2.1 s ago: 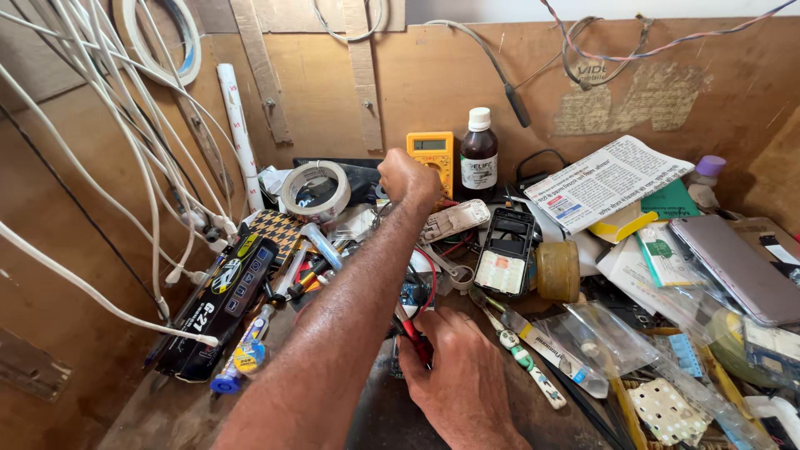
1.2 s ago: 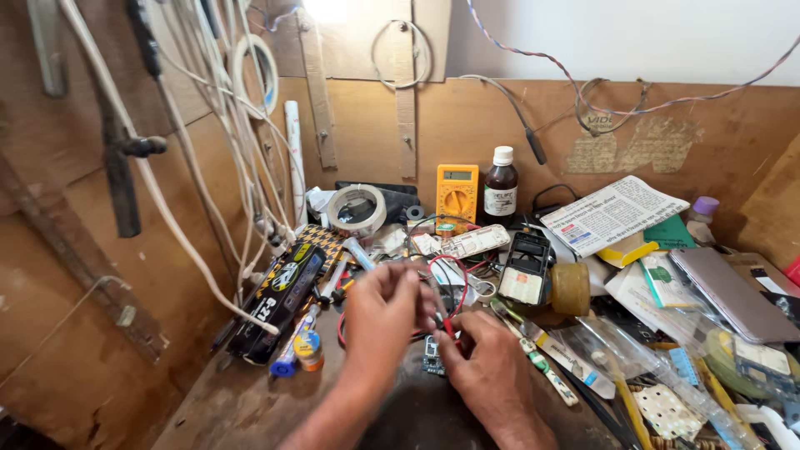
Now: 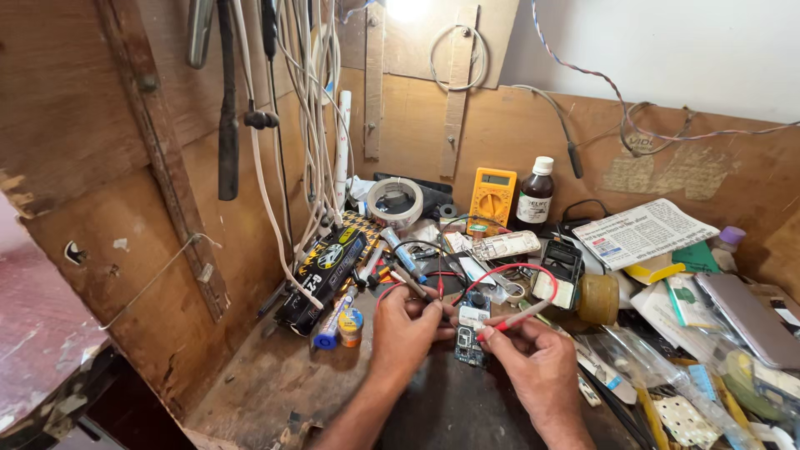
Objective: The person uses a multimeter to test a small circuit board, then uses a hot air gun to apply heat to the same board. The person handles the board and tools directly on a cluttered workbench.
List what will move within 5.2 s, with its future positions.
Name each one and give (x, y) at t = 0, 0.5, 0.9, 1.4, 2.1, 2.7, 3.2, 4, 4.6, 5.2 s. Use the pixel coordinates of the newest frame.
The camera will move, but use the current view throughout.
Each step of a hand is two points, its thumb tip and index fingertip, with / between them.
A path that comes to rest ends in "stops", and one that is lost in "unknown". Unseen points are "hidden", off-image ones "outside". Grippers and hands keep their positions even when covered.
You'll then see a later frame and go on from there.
red multimeter probe: (514, 319) (509, 319) (510, 319) (512, 321) (514, 318) (515, 320) (515, 319) (519, 317) (474, 297) (432, 310)
black multimeter probe: (416, 288) (418, 296) (419, 297) (422, 300) (418, 295) (421, 299) (421, 299) (421, 296) (438, 304) (524, 318)
left hand: (438, 303)/(437, 296) (440, 314)/(438, 309) (441, 315)/(439, 310) (442, 316)/(439, 314) (442, 317)/(440, 315) (441, 316)/(439, 311) (442, 317)/(440, 312) (441, 315)/(441, 307) (462, 319)/(464, 318) (430, 298)/(442, 309)
right hand: (488, 333)/(486, 326) (486, 334)/(484, 329) (486, 332)/(484, 329) (484, 333)/(485, 331) (484, 335)/(483, 332) (485, 335)/(484, 333) (486, 335)/(484, 330) (492, 328)/(488, 322) (479, 328)/(474, 314) (528, 303)/(502, 317)

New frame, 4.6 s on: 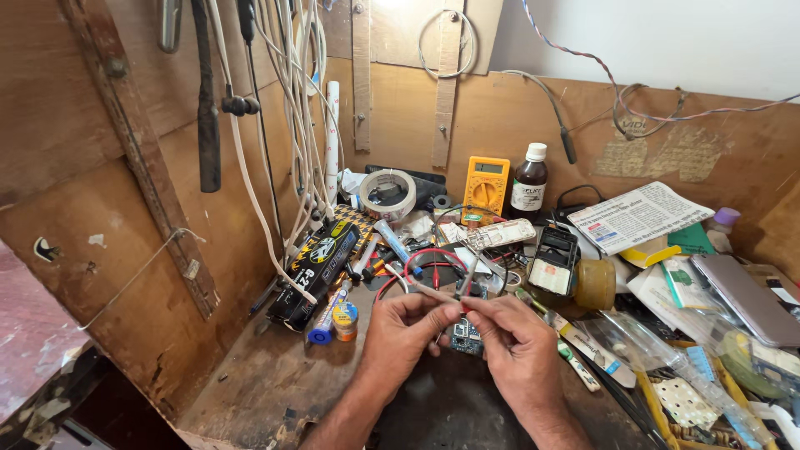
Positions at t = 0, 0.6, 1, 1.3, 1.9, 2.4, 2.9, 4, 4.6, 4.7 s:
red multimeter probe: (466, 285) (425, 300) stops
black multimeter probe: (431, 294) (518, 305) (520, 303) (521, 310) stops
left hand: (455, 308)/(458, 307) (423, 288)/(435, 299) (431, 301)/(422, 290) stops
right hand: (472, 317)/(468, 302) (522, 290)/(496, 305) (500, 307)/(498, 298) (488, 320)/(487, 314) (489, 320)/(487, 318) (487, 323)/(486, 318) stops

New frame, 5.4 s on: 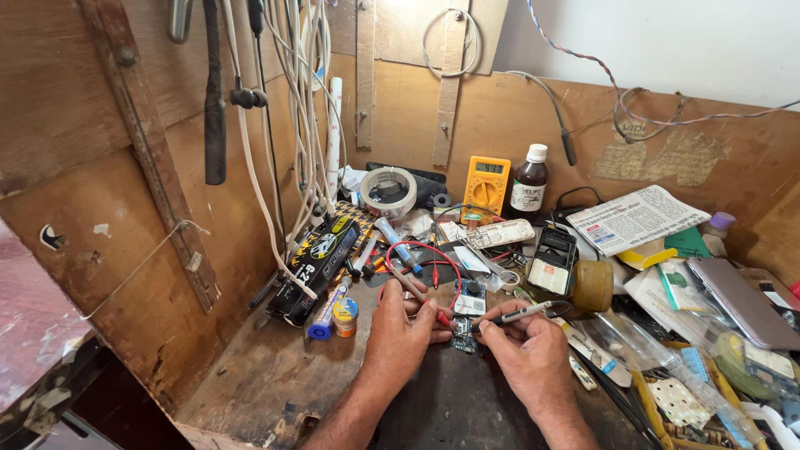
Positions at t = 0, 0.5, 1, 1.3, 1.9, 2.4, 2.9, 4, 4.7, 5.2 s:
red multimeter probe: (421, 297) (421, 297) (421, 296) (425, 289) (429, 309) (419, 248) (395, 279) stops
black multimeter probe: (519, 314) (519, 314) (519, 311) (518, 296) (435, 299) (428, 244) (405, 273) stops
small phone circuit board: (468, 318) (468, 318) (468, 318) (468, 318) (468, 318) (468, 318) (475, 314) (490, 325) (465, 341) (465, 341)
right hand: (485, 327)/(484, 322) (487, 327)/(484, 322) (487, 319)/(487, 312) (490, 312)/(493, 285) (488, 310)/(482, 303) (506, 301)/(508, 300) (508, 302)/(511, 302) (514, 299)/(517, 299) (514, 291)/(517, 297) unknown

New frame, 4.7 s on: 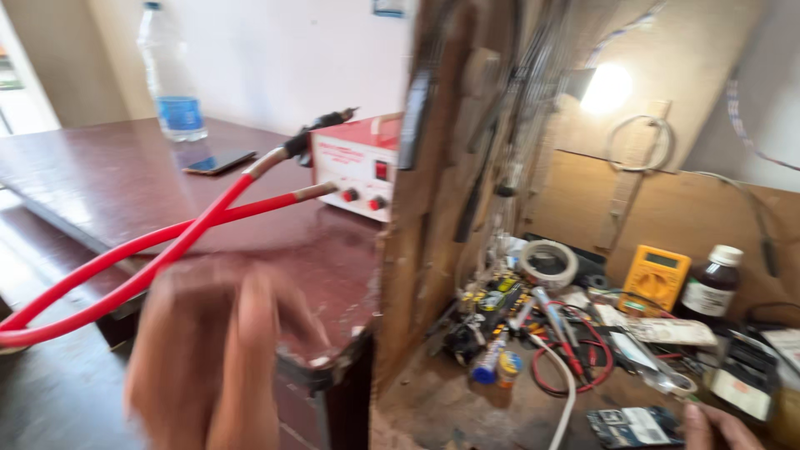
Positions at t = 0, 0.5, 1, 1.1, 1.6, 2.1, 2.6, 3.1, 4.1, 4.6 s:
hot air gun with red hose: (306, 138) (325, 142) (296, 100) (283, 95) (171, 297) outside hidden hidden outside (697, 448)
left hand: (253, 307)/(262, 313) (309, 167)/(300, 163) (286, 136)/(276, 149) (281, 129)/(273, 142) (394, 228)/(396, 228) (321, 315)/(339, 300) (367, 167)/(366, 127) (347, 156)/(339, 132) (266, 232)/(279, 226) outside/(615, 409)

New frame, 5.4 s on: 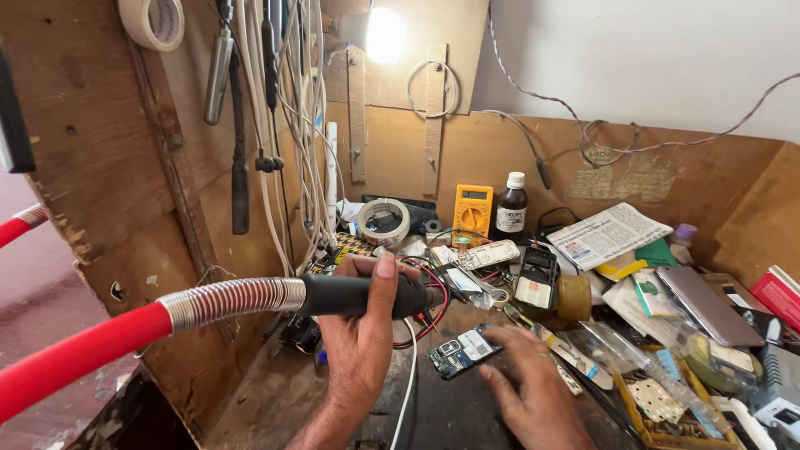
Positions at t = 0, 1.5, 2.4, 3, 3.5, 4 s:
hot air gun with red hose: (362, 296) (435, 261) (451, 264) (445, 267) (452, 261) (443, 261)
left hand: (391, 257)/(397, 273) (464, 233)/(467, 265) (481, 238)/(475, 267) (477, 245)/(476, 265) (477, 245)/(469, 274) (472, 242)/(469, 265)
right hand: (482, 366)/(484, 324) (522, 308)/(534, 297) (532, 306)/(541, 301) stops

